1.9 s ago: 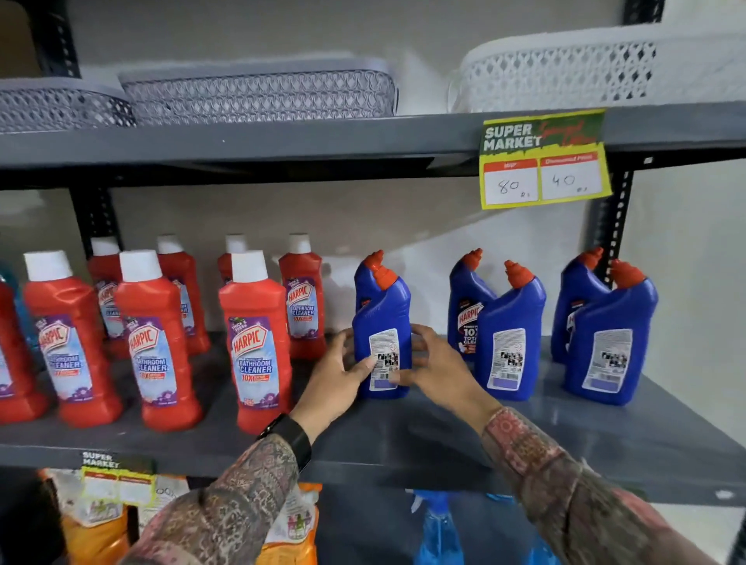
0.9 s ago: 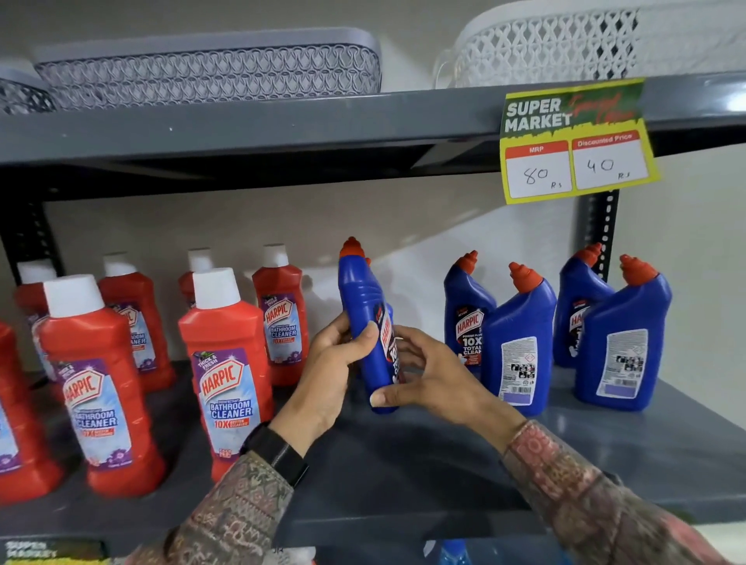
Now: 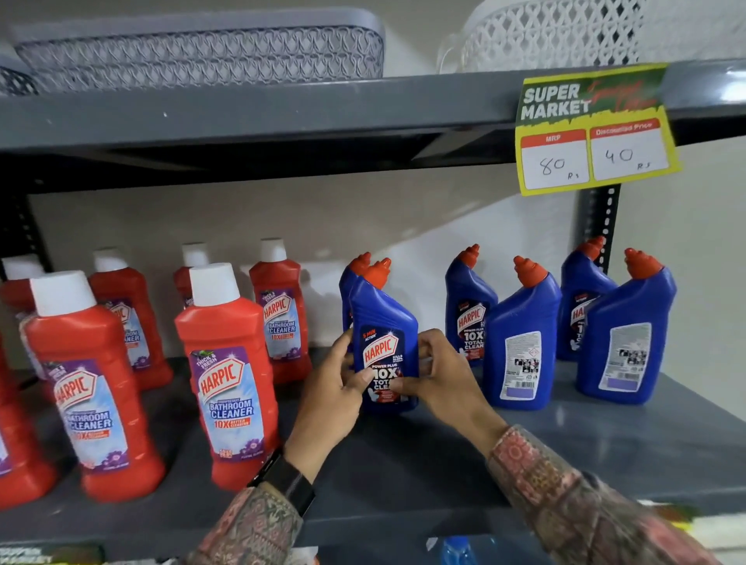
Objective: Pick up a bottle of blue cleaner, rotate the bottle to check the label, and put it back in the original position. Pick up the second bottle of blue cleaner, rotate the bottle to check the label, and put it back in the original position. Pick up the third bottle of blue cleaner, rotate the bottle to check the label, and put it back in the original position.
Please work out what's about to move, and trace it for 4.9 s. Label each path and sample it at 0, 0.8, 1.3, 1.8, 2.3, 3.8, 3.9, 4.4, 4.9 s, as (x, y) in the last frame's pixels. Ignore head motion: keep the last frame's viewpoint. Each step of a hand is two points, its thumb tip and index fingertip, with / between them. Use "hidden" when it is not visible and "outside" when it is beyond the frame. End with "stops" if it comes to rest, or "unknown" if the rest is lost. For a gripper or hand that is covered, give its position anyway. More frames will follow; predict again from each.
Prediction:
blue Harpic cleaner bottle with red cap: (521, 339) (521, 339) (519, 333) (518, 315) (512, 318) (515, 342) stops
blue Harpic cleaner bottle with red cap: (626, 333) (626, 333) (626, 333) (626, 333) (626, 333) (626, 333) (627, 327) (630, 318) (624, 310)
left hand: (368, 372)/(359, 326) (466, 355)/(464, 346) (501, 370)/(495, 339) (542, 358)/(498, 313) (521, 347)/(505, 324) (643, 354)/(626, 314) (621, 354)/(583, 311) (623, 346)/(594, 319) (649, 342)/(602, 300)
right hand: (391, 386)/(409, 350) (555, 333)/(577, 297) (521, 393)/(538, 354) (510, 385)/(536, 346) (511, 407)/(525, 324) (653, 363)/(688, 314) (639, 381)/(669, 324) (623, 376)/(653, 336) (611, 380)/(642, 323)

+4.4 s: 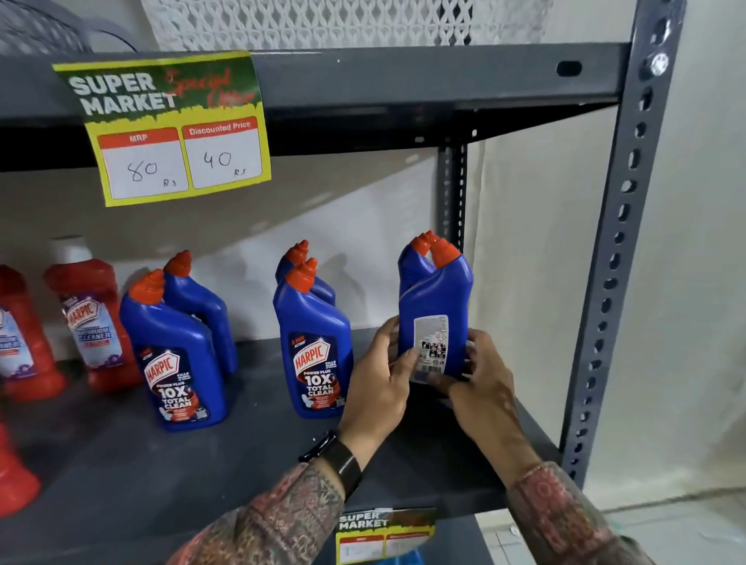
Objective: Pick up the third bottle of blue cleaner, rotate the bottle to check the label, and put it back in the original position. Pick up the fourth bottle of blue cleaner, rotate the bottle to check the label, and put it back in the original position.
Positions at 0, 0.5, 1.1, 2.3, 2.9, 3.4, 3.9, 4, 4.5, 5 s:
blue Harpic cleaner bottle with red cap: (315, 346) (315, 346) (315, 346) (315, 346) (315, 346) (315, 346) (315, 346) (315, 346) (319, 346) (312, 381)
blue Harpic cleaner bottle with red cap: (435, 318) (416, 311) (422, 307) (428, 347) (455, 372) (465, 368) stops
left hand: (415, 348)/(401, 319) (427, 345)/(399, 301) (424, 343)/(412, 315) (418, 387)/(407, 349) (439, 438)/(426, 388) (452, 437)/(434, 381) (378, 452)/(371, 404) (319, 436)/(321, 403) (310, 386)/(301, 353) (298, 439)/(291, 397)
right hand: (425, 376)/(452, 336) (402, 382)/(432, 324) (405, 384)/(443, 320) (439, 386)/(446, 348) (470, 442)/(483, 396) (480, 449)/(504, 388) (467, 476)/(483, 436) (421, 468)/(423, 440) (325, 394)/(339, 354) (328, 442)/(339, 396)

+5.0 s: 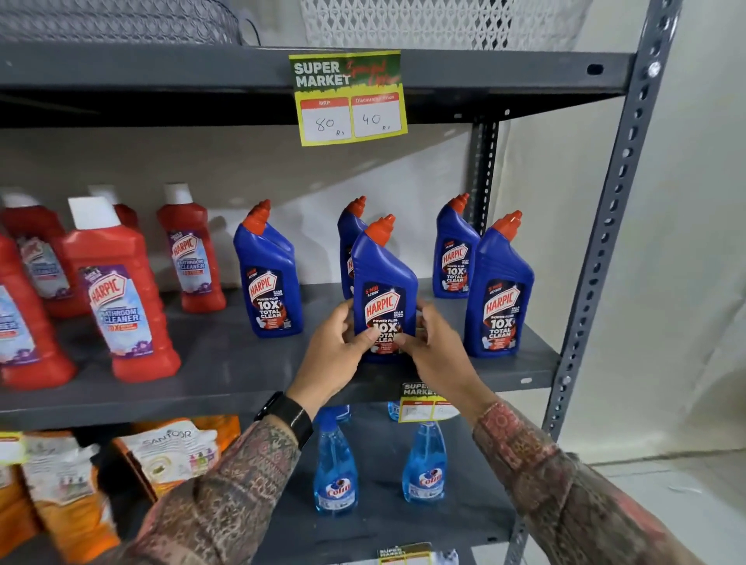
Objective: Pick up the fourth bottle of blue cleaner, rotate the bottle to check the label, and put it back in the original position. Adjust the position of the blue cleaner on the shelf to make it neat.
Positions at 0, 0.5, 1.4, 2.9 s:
blue Harpic cleaner bottle with red cap: (269, 280) (269, 280) (269, 280) (245, 305)
left hand: (375, 333)/(367, 306) (354, 338)/(347, 298) (350, 347)/(339, 305) (222, 346)/(212, 306)
right hand: (397, 336)/(403, 307) (380, 342)/(389, 308) (388, 341)/(408, 305) (250, 349)/(276, 316)

